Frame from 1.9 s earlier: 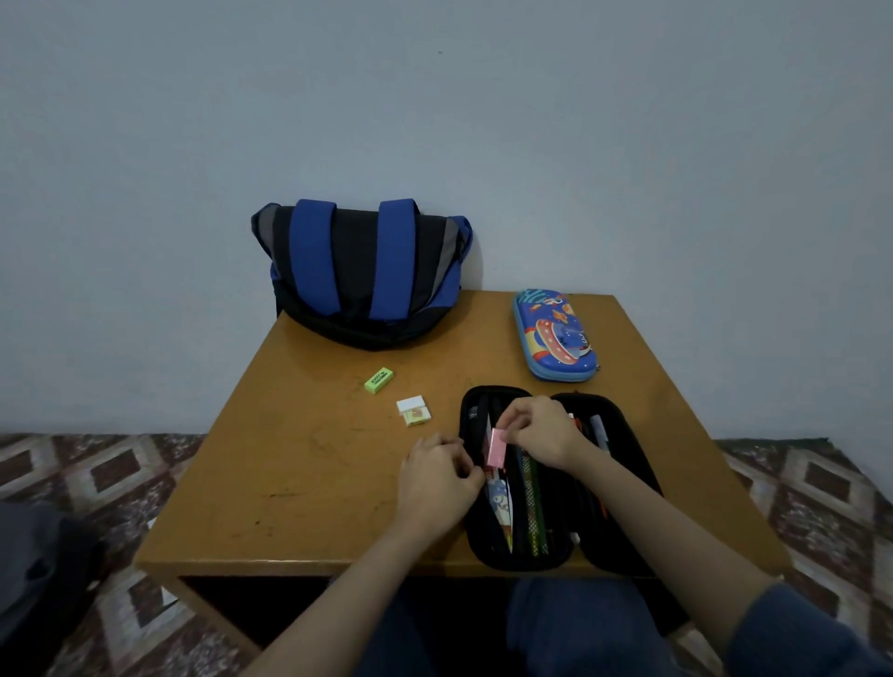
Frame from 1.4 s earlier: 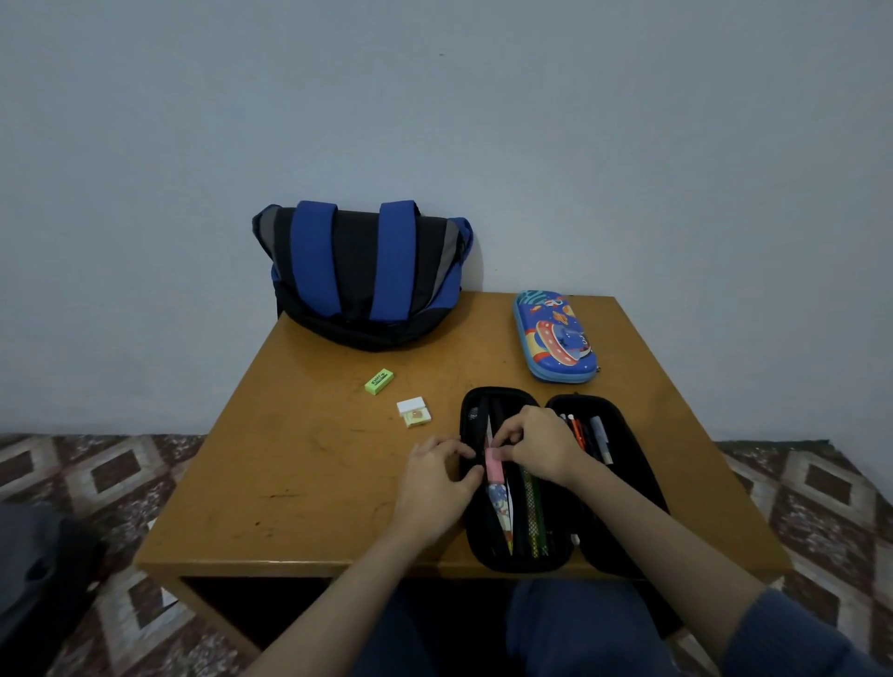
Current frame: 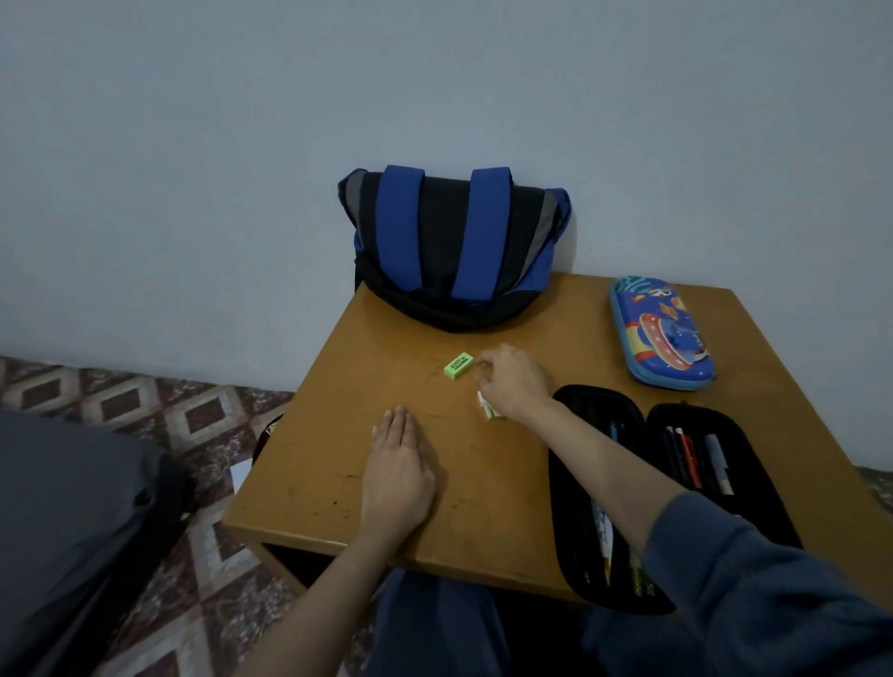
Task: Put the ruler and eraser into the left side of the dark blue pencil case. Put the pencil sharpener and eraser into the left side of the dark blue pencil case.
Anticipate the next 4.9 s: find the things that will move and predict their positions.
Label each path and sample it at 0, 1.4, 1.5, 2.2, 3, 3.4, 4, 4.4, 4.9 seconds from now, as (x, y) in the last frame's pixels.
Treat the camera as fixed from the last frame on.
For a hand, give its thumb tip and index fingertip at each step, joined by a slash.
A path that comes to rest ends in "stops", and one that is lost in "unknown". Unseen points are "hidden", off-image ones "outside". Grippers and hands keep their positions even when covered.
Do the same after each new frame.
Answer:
green eraser: (459, 366) (617, 397) (609, 409) (584, 438) stops
white eraser: (483, 399) (483, 399) (483, 399) (483, 399) (483, 399) (483, 399) (489, 374) (574, 363) (603, 409)
left hand: (420, 435)/(403, 398) (587, 436)/(560, 442) (597, 446)/(566, 445) (559, 438)/(558, 453) (494, 420)/(490, 406) (439, 424)/(424, 395) (438, 426)/(424, 396) (439, 426)/(425, 398) (599, 441)/(562, 440)
right hand: (482, 369)/(474, 354) (616, 390)/(613, 378) (612, 399)/(604, 390) (583, 428)/(579, 419) (593, 398)/(582, 401) (505, 388)/(510, 396) (473, 374)/(489, 369) (571, 365)/(572, 361) (613, 411)/(618, 401)

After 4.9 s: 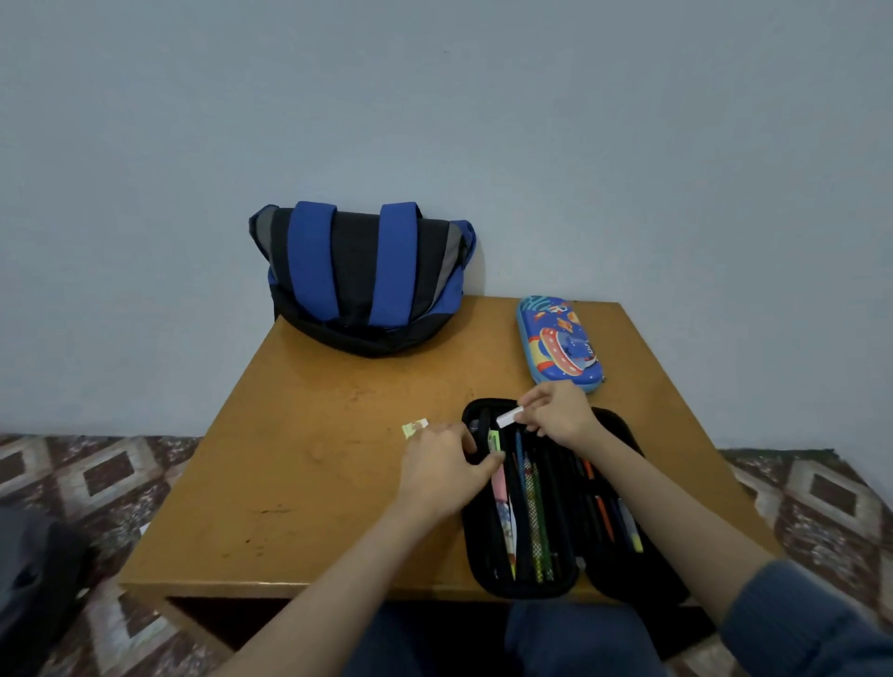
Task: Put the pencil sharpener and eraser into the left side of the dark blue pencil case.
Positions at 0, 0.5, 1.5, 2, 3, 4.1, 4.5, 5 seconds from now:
white eraser: (509, 417) (501, 420) (492, 424) stops
yellow patterned eraser: (416, 429) (416, 429) (416, 429) (416, 429) (416, 429) (413, 432) (429, 419) (501, 442)
left hand: (501, 446)/(471, 450) (481, 445)/(479, 454) (486, 463)/(483, 414) (494, 476)/(485, 420) (493, 477)/(487, 426) (366, 455)/(354, 422) (367, 455)/(356, 422) (509, 495)/(478, 506)
right hand: (517, 418)/(521, 409) (503, 426)/(505, 415) (495, 453)/(514, 447) (496, 469)/(514, 449) (506, 442)/(507, 458) (430, 431)/(403, 415) (430, 418)/(417, 397) (511, 435)/(509, 426)

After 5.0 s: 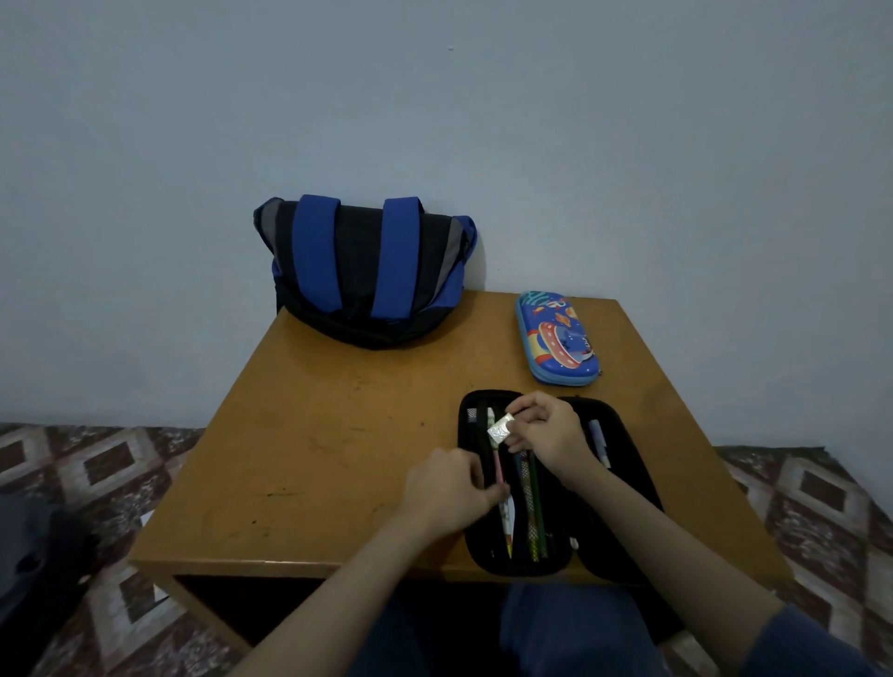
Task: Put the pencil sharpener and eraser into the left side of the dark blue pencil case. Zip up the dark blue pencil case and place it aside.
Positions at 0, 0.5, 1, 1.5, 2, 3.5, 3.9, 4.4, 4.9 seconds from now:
yellow patterned eraser: (501, 430) (501, 499) hidden hidden hidden hidden hidden hidden hidden
dark blue pencil case: (560, 484) (560, 484) (560, 484) (564, 486) (528, 476) (555, 394) (547, 401) (546, 487) (527, 377)
left hand: (508, 479)/(478, 489) (483, 479)/(474, 497) (501, 505)/(495, 501) (504, 512)/(453, 431) (478, 453)/(468, 439) (493, 434)/(493, 436) (454, 396)/(450, 395) (440, 371)/(438, 388) (409, 365)/(409, 383)
right hand: (511, 424)/(508, 414) (501, 491)/(496, 485) (495, 495)/(494, 497) (609, 432)/(632, 436) (565, 425)/(555, 418) (550, 392)/(562, 391) (557, 395)/(563, 388) (565, 446)/(519, 450) (669, 398)/(569, 398)

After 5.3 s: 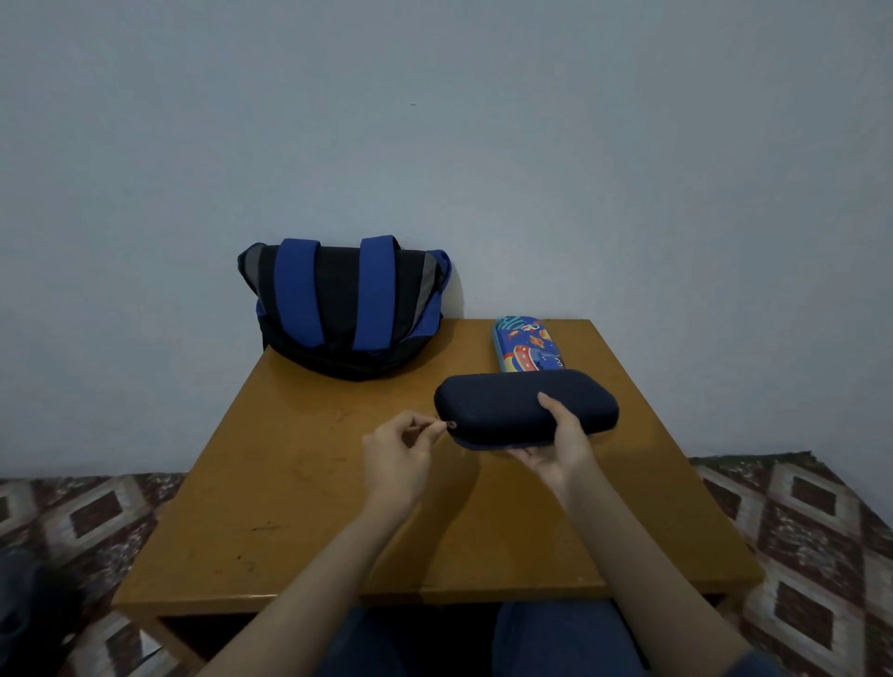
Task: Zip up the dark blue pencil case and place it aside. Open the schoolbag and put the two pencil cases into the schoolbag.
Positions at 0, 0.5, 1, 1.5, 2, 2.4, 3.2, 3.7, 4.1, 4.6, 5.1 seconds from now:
dark blue pencil case: (526, 408) (517, 431) (523, 392) (489, 386) (594, 374) (612, 373) (598, 359) stops
blue, gray and black schoolbag: (346, 307) (346, 307) (346, 307) (346, 307) (346, 307) (346, 307) (346, 307) (346, 307) (346, 307) (346, 311) (338, 362)
left hand: (440, 418)/(442, 424) (435, 402)/(431, 395) (499, 438)/(489, 379) (466, 415)/(471, 416) (456, 459)/(436, 427) (454, 468)/(436, 428) (456, 466)/(438, 426) (434, 445)/(427, 424) (389, 385)/(372, 352) (397, 396)/(377, 372) (364, 484)/(353, 447)
right hand: (528, 397)/(538, 403) (534, 417)/(531, 411) (544, 385)/(537, 393) (498, 420)/(525, 392) (632, 392)/(626, 399) (646, 377)/(644, 387) (599, 378)/(615, 367) (450, 432)/(451, 403) (444, 446)/(445, 417) (443, 442)/(442, 418) (414, 428)/(413, 409)

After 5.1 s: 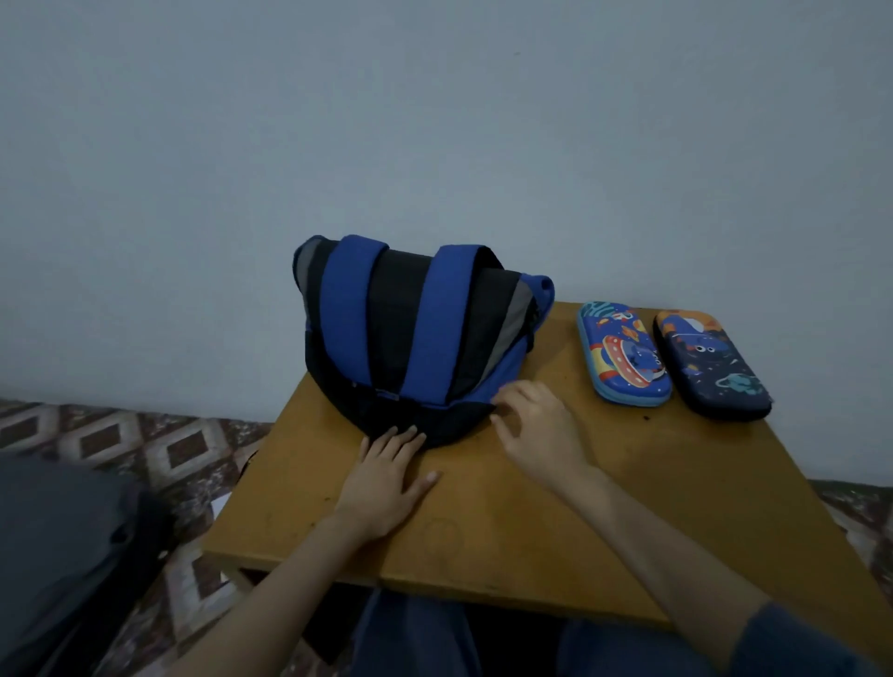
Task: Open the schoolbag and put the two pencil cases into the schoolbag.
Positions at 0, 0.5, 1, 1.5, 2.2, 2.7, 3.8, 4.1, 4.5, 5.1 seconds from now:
blue, gray and black schoolbag: (416, 339) (402, 371) (407, 366) (443, 310) (462, 354) (461, 359) (427, 370) (419, 378) (402, 405) (386, 422)
left hand: (439, 472)/(424, 427) (392, 532)/(398, 474) (356, 512)/(372, 465) (500, 423)/(451, 361) (434, 434)/(447, 382) (497, 436)/(490, 431) (516, 449)/(506, 428) (463, 433)/(454, 439) (550, 457)/(512, 455) (535, 445)/(489, 455)
right hand: (493, 418)/(492, 398) (450, 407)/(430, 358) (491, 344)/(495, 340) (565, 281)/(559, 282) (626, 395)/(613, 386) (494, 467)/(506, 456) (530, 417)/(540, 445) (579, 372)/(582, 396) (526, 406)/(542, 434) (525, 395)/(532, 417)

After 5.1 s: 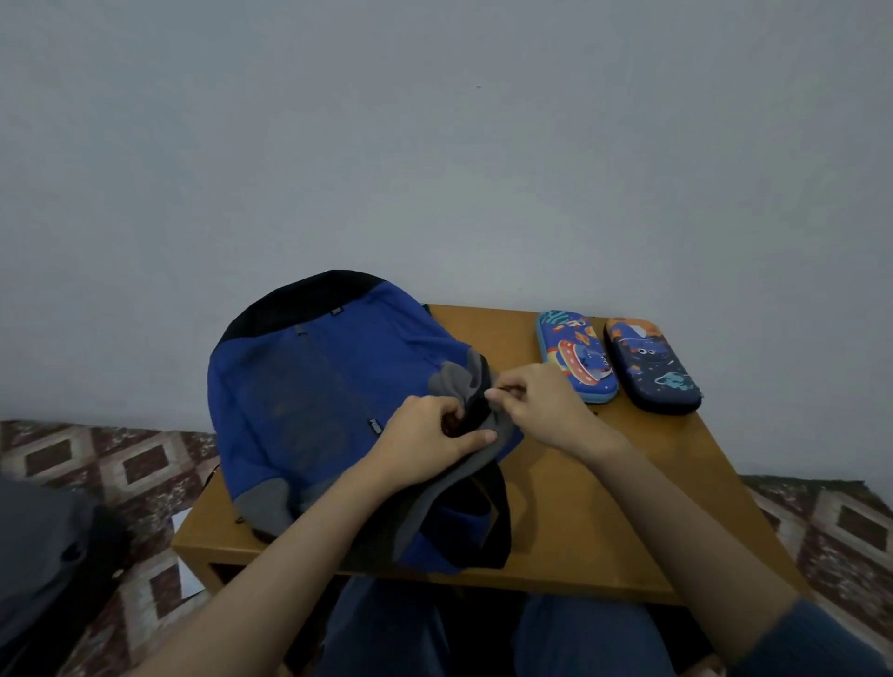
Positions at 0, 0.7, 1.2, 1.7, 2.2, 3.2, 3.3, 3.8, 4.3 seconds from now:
blue, gray and black schoolbag: (359, 413) (353, 421) (425, 397) (422, 398) (426, 401) (444, 411) (445, 411) (431, 410) (415, 413)
left hand: (493, 429)/(453, 441) (469, 372)/(435, 397) (585, 366)/(566, 365) (521, 427)/(509, 440) (532, 380)/(525, 393) (348, 409)/(353, 422) (342, 373)/(335, 369) (487, 406)/(457, 358) (465, 414)/(435, 380)
right hand: (485, 387)/(491, 407) (496, 345)/(510, 369) (680, 355)/(621, 383) (584, 400)/(572, 391) (653, 376)/(638, 410) (605, 437)/(606, 446) (605, 432)/(605, 443) (634, 411)/(647, 430) (638, 395)/(688, 382)

